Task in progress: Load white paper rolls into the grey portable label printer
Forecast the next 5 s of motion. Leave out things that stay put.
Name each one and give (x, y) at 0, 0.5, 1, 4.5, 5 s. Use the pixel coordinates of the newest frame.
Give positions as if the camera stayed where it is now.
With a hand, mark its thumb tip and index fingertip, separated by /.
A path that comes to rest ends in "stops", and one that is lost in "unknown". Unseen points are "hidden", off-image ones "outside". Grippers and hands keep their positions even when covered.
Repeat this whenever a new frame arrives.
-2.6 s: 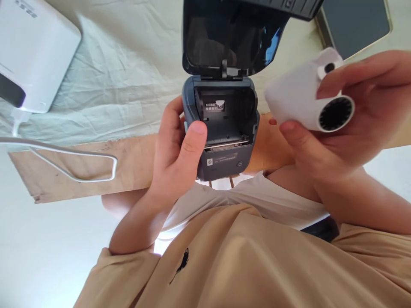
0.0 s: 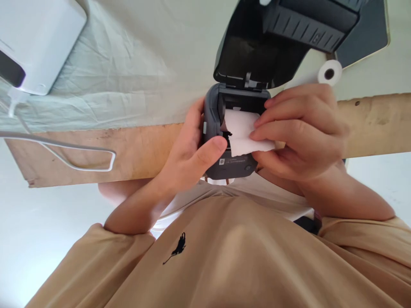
grey portable label printer: (235, 133) (237, 132) (240, 129) (236, 123) (236, 123)
thick white paper roll with wide black core: (245, 128) (241, 138) (243, 162) hidden (339, 57)
left hand: (211, 148)/(219, 98) (225, 174)/(217, 102) (234, 153)/(228, 106) (194, 104)/(234, 106) (196, 100)/(229, 107)

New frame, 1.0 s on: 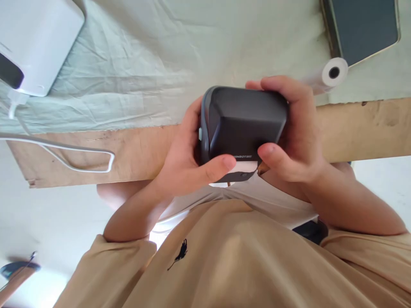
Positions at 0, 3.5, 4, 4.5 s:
thick white paper roll with wide black core: (243, 166) hidden (347, 54) (347, 54)
thin white paper roll with small core: (324, 77) (324, 77) (324, 77) (311, 93)
left hand: (232, 156)/(227, 107) (191, 105)/(233, 106) (193, 101)/(229, 108) (217, 111)/(228, 113)

